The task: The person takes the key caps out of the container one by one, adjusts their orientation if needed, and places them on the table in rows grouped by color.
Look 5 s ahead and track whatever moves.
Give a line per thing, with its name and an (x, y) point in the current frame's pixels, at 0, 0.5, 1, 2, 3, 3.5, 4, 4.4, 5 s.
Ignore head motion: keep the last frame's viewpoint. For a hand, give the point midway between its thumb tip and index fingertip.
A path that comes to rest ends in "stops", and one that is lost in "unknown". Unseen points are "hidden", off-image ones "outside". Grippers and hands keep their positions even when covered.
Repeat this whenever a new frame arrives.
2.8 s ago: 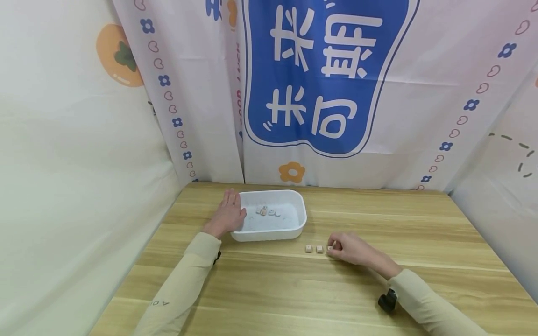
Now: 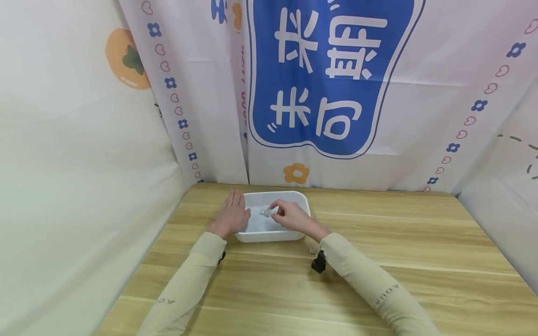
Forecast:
beige key cap: (267, 214) (267, 214) (267, 214) (268, 213) (268, 210) (269, 207) (273, 206) (275, 208) (286, 212)
right hand: (264, 212) (260, 214) (259, 214) (258, 214) (259, 215) (258, 210) (262, 209) (264, 211) (276, 215)

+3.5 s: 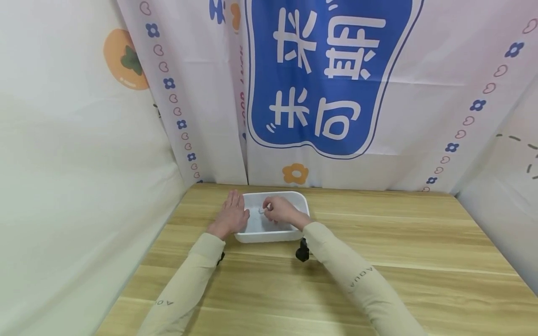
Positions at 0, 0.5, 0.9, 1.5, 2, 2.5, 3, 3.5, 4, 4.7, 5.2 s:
beige key cap: (268, 207) (272, 206) (274, 208) (285, 213) (297, 219) (314, 225) (328, 233) (339, 239) (343, 245) (345, 250) (344, 251)
right hand: (257, 211) (261, 210) (263, 211) (275, 215) (287, 221) (305, 227) (317, 234) (329, 240) (333, 246) (335, 251) (334, 252)

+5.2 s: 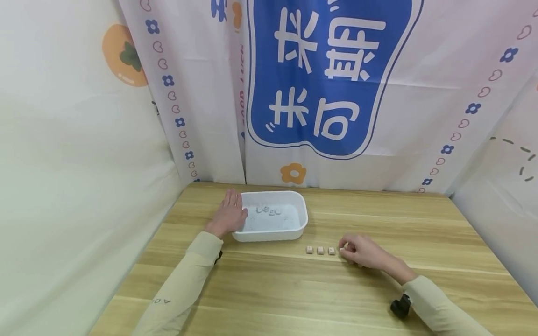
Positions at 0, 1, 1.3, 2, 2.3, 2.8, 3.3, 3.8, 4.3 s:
right hand: (332, 251) (325, 236) (317, 232) (288, 214) (279, 211) (263, 212) (257, 210) (251, 210) (251, 208)

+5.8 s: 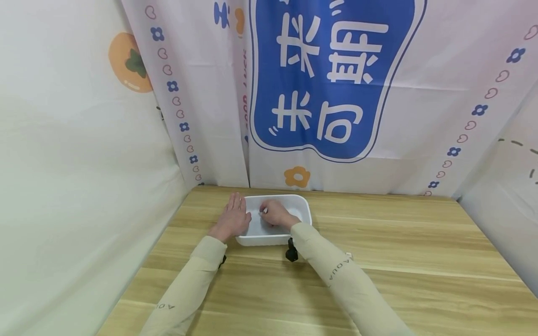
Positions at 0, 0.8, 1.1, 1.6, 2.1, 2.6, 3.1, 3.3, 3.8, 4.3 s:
white key cap: (265, 211) (266, 208) (268, 207) (271, 207) (276, 209) (281, 213) (284, 216) (287, 217) (295, 222) (307, 229)
right hand: (253, 214) (256, 209) (259, 208) (261, 209) (267, 211) (272, 215) (276, 218) (278, 219) (286, 224) (297, 232)

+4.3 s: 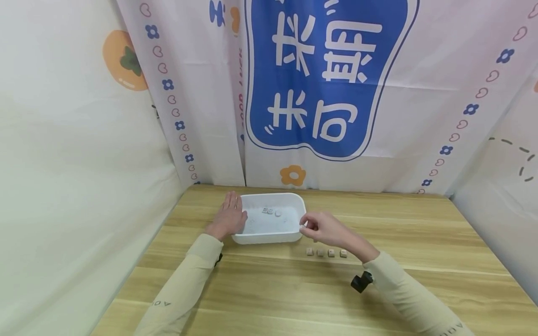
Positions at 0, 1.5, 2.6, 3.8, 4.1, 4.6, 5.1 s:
white key cap: (303, 227) (313, 255) (310, 262) stops
right hand: (293, 230) (303, 257) (300, 264) (292, 235) (286, 228) (276, 216) (269, 211)

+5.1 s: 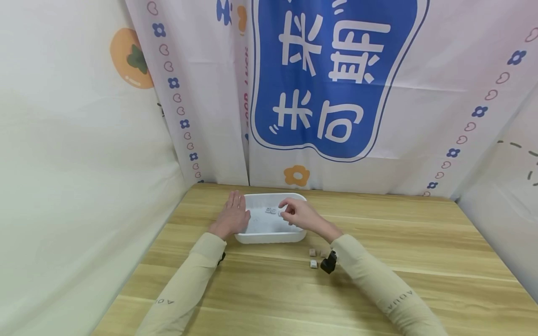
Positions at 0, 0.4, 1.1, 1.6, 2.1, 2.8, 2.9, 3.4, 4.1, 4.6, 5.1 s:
white key cap: (281, 213) (281, 213) (279, 208) (281, 209) (282, 210) (281, 211) (281, 210) (278, 205) (284, 205) (290, 208) (295, 215)
right hand: (272, 211) (270, 211) (268, 211) (270, 212) (272, 214) (271, 214) (271, 213) (268, 206) (273, 207) (279, 210) (284, 217)

